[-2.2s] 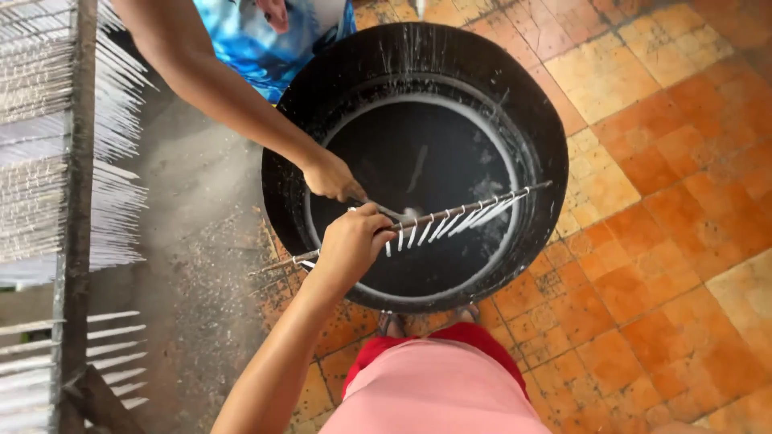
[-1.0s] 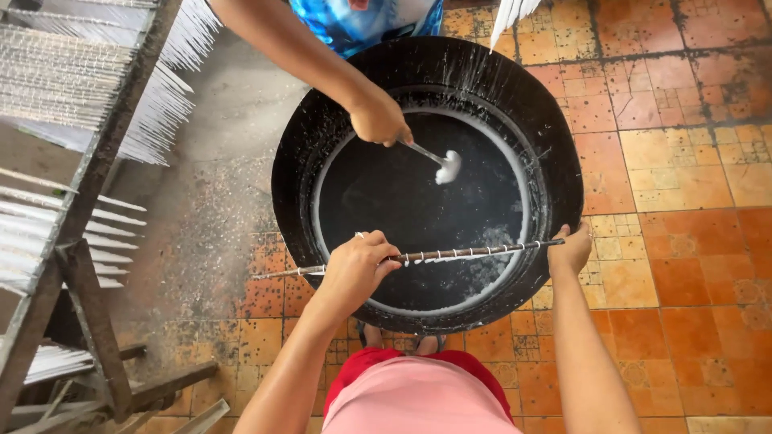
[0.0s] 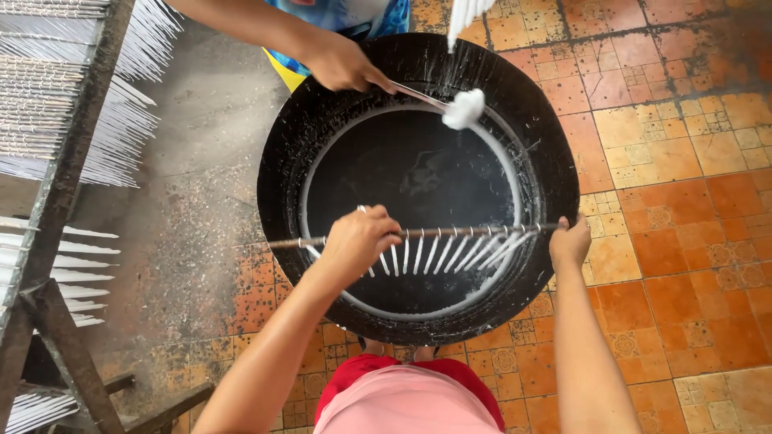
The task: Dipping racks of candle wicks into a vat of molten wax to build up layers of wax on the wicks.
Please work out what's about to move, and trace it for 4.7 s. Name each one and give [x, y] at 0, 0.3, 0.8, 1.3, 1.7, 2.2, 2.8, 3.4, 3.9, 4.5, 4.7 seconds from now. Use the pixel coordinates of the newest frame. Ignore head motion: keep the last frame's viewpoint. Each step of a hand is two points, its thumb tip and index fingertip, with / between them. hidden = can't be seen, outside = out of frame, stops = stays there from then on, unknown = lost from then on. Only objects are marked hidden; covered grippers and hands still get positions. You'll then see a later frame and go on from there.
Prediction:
wooden rod with hanging white candles: [414, 235] [402, 174] [401, 209] [402, 214] [399, 192] [382, 191] [404, 214] [396, 210] [404, 210] [423, 219] [409, 199]
left hand: [399, 241]/[397, 233] [389, 182]/[387, 177] [390, 215]/[388, 209] [393, 218]/[392, 213] [390, 199]/[385, 195] [384, 196]/[378, 192] [364, 230]/[357, 208] [233, 248]/[225, 205] [290, 250]/[282, 183] [410, 227]/[404, 221] [401, 207]/[394, 203]
right hand: [565, 220]/[575, 217] [564, 220]/[576, 216] [565, 215]/[580, 213] [565, 214]/[580, 213] [566, 218]/[580, 212] [522, 182]/[528, 155] [506, 212]/[504, 194] [513, 204]/[510, 189] [529, 204]/[527, 188] [527, 224]/[535, 198] [610, 214]/[646, 194]

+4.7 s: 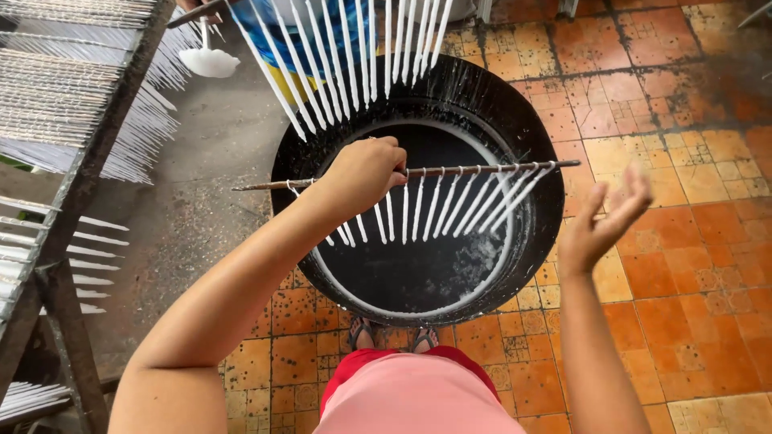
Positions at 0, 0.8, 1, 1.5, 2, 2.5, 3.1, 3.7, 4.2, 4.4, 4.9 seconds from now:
wooden rod with hanging white candles: [410, 175] [404, 211] [404, 209] [401, 184] [403, 142] [411, 146] [418, 153] [417, 147] [415, 171] [420, 181] [420, 222]
left hand: [402, 182]/[396, 178] [396, 218]/[393, 212] [397, 215]/[394, 210] [393, 188]/[389, 184] [390, 151]/[380, 146] [398, 154]/[382, 150] [408, 159]/[393, 153] [408, 158]/[397, 150] [407, 179]/[399, 175] [413, 190]/[406, 187] [417, 227]/[410, 222]
right hand: [582, 187]/[611, 170] [546, 237]/[565, 229] [545, 238]/[564, 229] [545, 239]/[565, 230] [554, 148]/[546, 118] [579, 142]/[558, 113] [611, 152]/[598, 115] [600, 195]/[635, 171] [541, 251]/[565, 238] stops

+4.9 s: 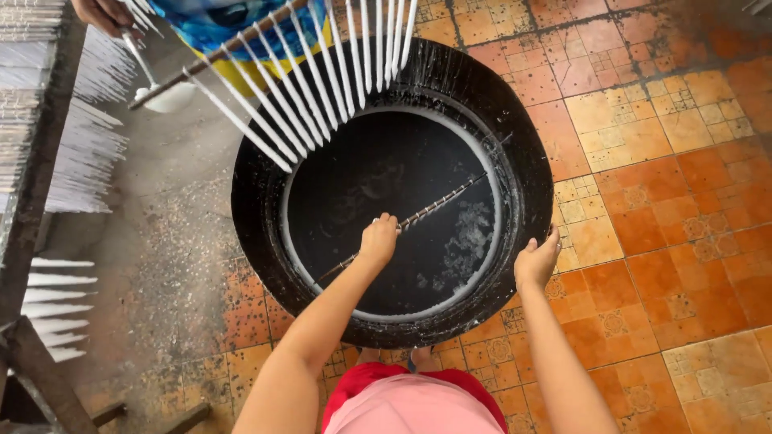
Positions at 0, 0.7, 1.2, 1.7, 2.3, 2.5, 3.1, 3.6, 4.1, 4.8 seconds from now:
wooden rod with hanging white candles: [402, 225] [398, 205] [398, 241] [403, 256] [390, 242] [388, 231] [383, 233] [391, 225] [393, 243] [380, 210]
left hand: [399, 231]/[391, 227] [383, 213]/[370, 208] [365, 256]/[353, 234] [384, 296]/[378, 284] [354, 297]/[348, 301] [328, 296]/[326, 303] [318, 339]/[316, 338] [355, 345]/[346, 342] [345, 308]/[348, 299] [376, 216]/[371, 207]
right hand: [534, 242]/[553, 226] [463, 199]/[469, 166] [441, 233]/[443, 219] [443, 246]/[445, 232] [433, 248]/[433, 237] [436, 242]/[434, 224] [438, 234]/[443, 224] [441, 230]/[442, 217] [447, 235]/[448, 223] [457, 225]/[473, 195]

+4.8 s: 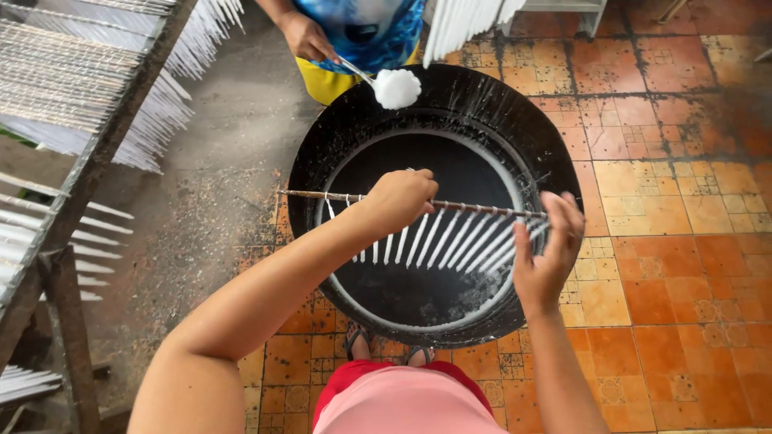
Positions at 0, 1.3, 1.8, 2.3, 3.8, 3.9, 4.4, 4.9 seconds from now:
wooden rod with hanging white candles: [434, 206] [415, 218] [437, 191] [478, 207] [459, 253] [459, 253] [457, 259] [450, 259]
left hand: [430, 211]/[426, 202] [414, 218]/[411, 218] [433, 196]/[428, 190] [458, 212]/[448, 205] [413, 312]/[407, 312] [439, 315]/[435, 313] [444, 264]/[438, 253] [439, 263]/[431, 255]
right hand: [509, 227]/[528, 204] [557, 268]/[577, 260] [557, 262]/[599, 258] [555, 223]/[560, 201] [511, 261]/[510, 251] [510, 262]/[508, 250] [506, 266]/[507, 256] [499, 264]/[504, 245]

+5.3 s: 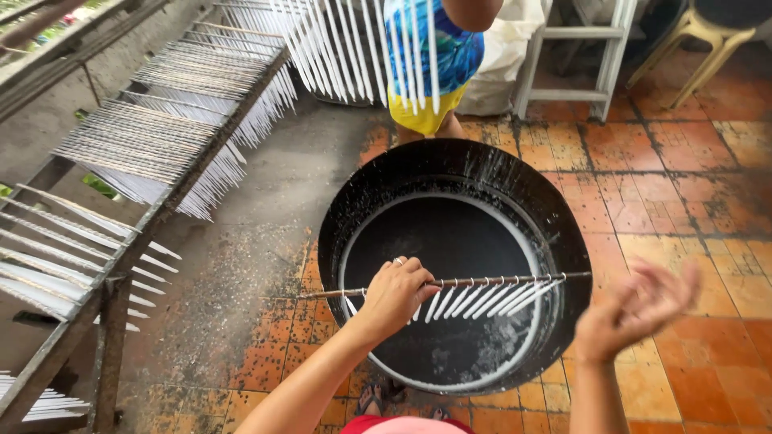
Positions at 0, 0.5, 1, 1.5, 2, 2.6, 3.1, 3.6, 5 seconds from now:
wooden rod with hanging white candles: [444, 285] [448, 269] [454, 267] [457, 272] [451, 266] [446, 234] [446, 239] [434, 272] [473, 227]
left hand: [439, 289]/[430, 283] [439, 271]/[428, 268] [442, 270]/[435, 268] [448, 275]/[439, 272] [444, 267]/[436, 266] [440, 239]/[432, 236] [436, 243]/[430, 241] [433, 274]/[428, 271] [471, 235]/[455, 225]
right hand: [608, 277]/[642, 264] [579, 289]/[590, 295] [585, 289]/[591, 294] [585, 288]/[587, 296] [582, 288]/[586, 299] [583, 296]/[593, 298] [585, 293]/[595, 295] [589, 294]/[600, 297] [572, 226]/[578, 211]

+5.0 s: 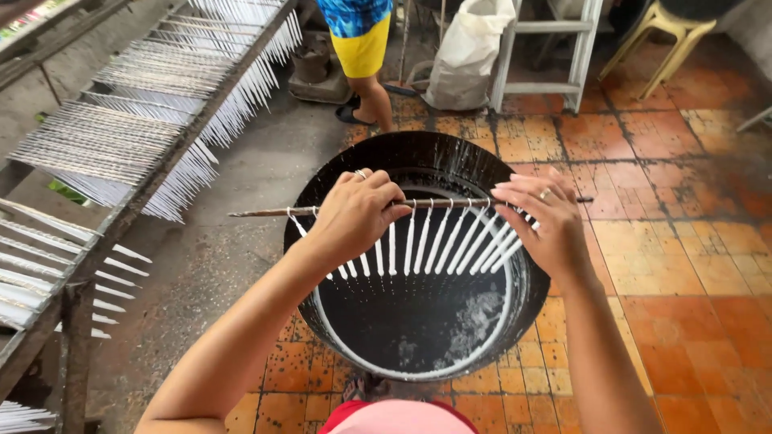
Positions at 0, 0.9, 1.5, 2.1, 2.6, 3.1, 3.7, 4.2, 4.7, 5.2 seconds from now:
wooden rod with hanging white candles: [414, 205] [407, 184] [391, 160] [380, 168] [385, 204] [426, 221] [435, 242] [428, 241] stops
left hand: [411, 212]/[397, 204] [397, 189]/[387, 187] [379, 169]/[367, 170] [371, 172]/[360, 175] [380, 210]/[368, 213] [409, 228]/[398, 230] [422, 247]/[413, 247] [418, 246]/[409, 249] stops
right hand: [507, 200]/[510, 185] [538, 287]/[573, 279] [539, 287]/[553, 281] stops

